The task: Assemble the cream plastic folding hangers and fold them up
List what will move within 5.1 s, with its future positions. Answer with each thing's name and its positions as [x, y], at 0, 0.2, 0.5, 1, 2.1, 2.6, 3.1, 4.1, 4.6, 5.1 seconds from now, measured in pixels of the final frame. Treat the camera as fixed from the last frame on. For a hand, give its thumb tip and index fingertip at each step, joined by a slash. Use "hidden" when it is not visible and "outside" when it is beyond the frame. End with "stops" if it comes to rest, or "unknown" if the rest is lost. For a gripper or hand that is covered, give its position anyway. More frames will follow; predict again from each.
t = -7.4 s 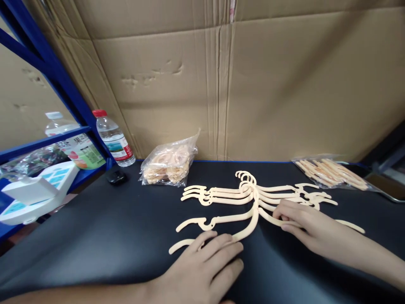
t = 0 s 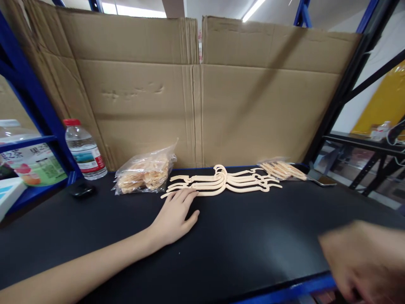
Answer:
cream plastic folding hanger: [224, 186] [224, 186] [225, 183] [231, 172] [220, 178] [222, 180] [221, 177] [224, 192] [227, 217] [224, 219]
left hand: [196, 210]/[200, 195] [196, 210]/[199, 196] [196, 212]/[206, 199] [198, 209]/[201, 205] [194, 195]/[198, 188] [195, 194]/[196, 192] [196, 193]/[195, 190] [196, 185]/[193, 182] [216, 205]/[210, 195] [216, 208]/[212, 200]

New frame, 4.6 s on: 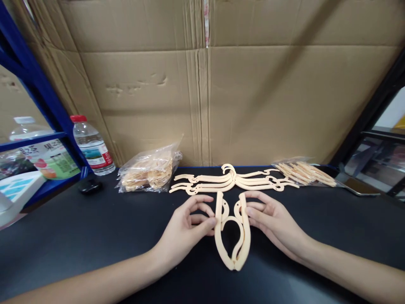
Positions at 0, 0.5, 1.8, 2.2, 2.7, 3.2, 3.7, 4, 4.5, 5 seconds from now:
cream plastic folding hanger: [232, 235] [230, 237] [225, 227] [223, 235] [222, 228] [219, 226] [219, 222] stops
left hand: [219, 218]/[214, 203] [219, 222]/[216, 210] [215, 218]/[213, 208] [217, 221]/[215, 209] [215, 228]/[216, 209] [197, 256]/[216, 211] [204, 249]/[220, 216] [200, 227]/[211, 203] [196, 217]/[206, 206] [197, 218]/[207, 208]
right hand: [246, 208]/[242, 197] [244, 224]/[241, 222] [244, 257]/[226, 228] [241, 271]/[222, 241] [245, 228]/[232, 202] [247, 251]/[227, 230] [245, 247]/[226, 229] [251, 217]/[246, 222] [260, 193]/[254, 197] [266, 191]/[262, 191]

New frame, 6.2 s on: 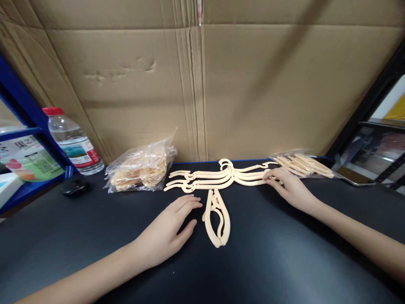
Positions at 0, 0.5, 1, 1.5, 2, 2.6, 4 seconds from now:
cream plastic folding hanger: [232, 179] [233, 179] [242, 162] [227, 177] [229, 177] [226, 173] [233, 192]
left hand: [193, 220]/[205, 209] [192, 220]/[202, 209] [191, 214]/[195, 197] [191, 207]/[186, 180] [186, 208]/[182, 174] [190, 204]/[193, 187] [188, 200]/[189, 192]
right hand: [267, 179]/[265, 183] [263, 184]/[262, 185] [273, 174]/[271, 171] [267, 188]/[262, 184] [266, 191]/[261, 188] [267, 188]/[260, 184] [273, 182]/[266, 179]

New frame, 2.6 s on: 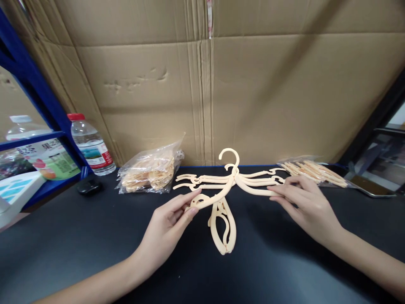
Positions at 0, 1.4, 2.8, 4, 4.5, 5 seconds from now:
cream plastic folding hanger: [234, 178] [239, 197] [239, 243] [246, 231] [248, 220] [246, 220]
left hand: [198, 207]/[201, 191] [196, 203]/[197, 196] [219, 224]/[218, 214] [220, 231]/[223, 211] [217, 264]/[238, 247] [217, 263]/[234, 244]
right hand: [275, 195]/[268, 190] [282, 189]/[274, 186] [264, 232]/[262, 233] [272, 254]/[246, 225] [258, 235]/[244, 213] [258, 258]/[236, 226]

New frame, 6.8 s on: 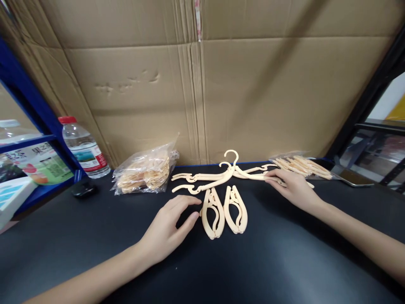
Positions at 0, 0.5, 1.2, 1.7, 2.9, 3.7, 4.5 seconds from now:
cream plastic folding hanger: [233, 171] [240, 158] [225, 178] [225, 181] [226, 175] [228, 232] [227, 229]
left hand: [196, 214]/[202, 205] [187, 200]/[184, 185] [192, 207]/[195, 185] [190, 201]/[194, 192] [189, 198]/[191, 191] [210, 214]/[210, 207] [214, 223]/[217, 223]
right hand: [267, 179]/[266, 180] [276, 175]/[275, 172] [267, 191]/[263, 189] [271, 184]/[266, 181] [268, 185]/[262, 176] [250, 242]/[240, 247] [249, 249]/[227, 220]

